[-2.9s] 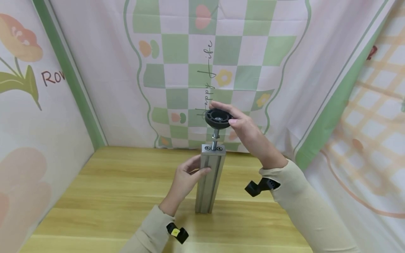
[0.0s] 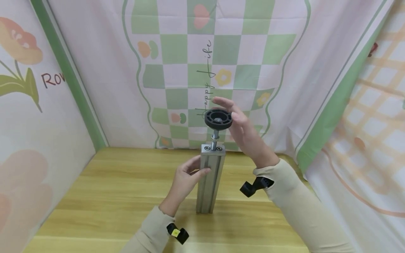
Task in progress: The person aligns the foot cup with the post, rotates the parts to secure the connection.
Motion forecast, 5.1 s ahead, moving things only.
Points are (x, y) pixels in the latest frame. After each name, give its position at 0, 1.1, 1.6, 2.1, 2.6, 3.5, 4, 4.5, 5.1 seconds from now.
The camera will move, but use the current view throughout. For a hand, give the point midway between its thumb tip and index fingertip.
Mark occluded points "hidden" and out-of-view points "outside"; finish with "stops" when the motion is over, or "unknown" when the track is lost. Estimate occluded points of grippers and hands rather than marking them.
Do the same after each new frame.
right hand: (228, 106) (230, 114) (231, 118) (229, 116) (228, 111) (228, 117) stops

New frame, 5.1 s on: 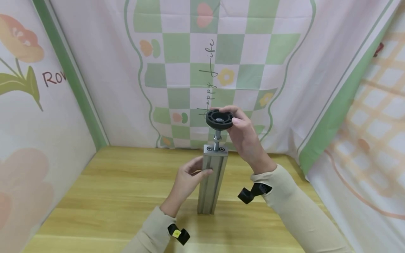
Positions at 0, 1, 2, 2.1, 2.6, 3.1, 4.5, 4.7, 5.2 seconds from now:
right hand: (234, 115) (233, 110) (233, 118) (233, 118) (228, 117) (235, 108) (229, 116) (234, 109) (235, 106)

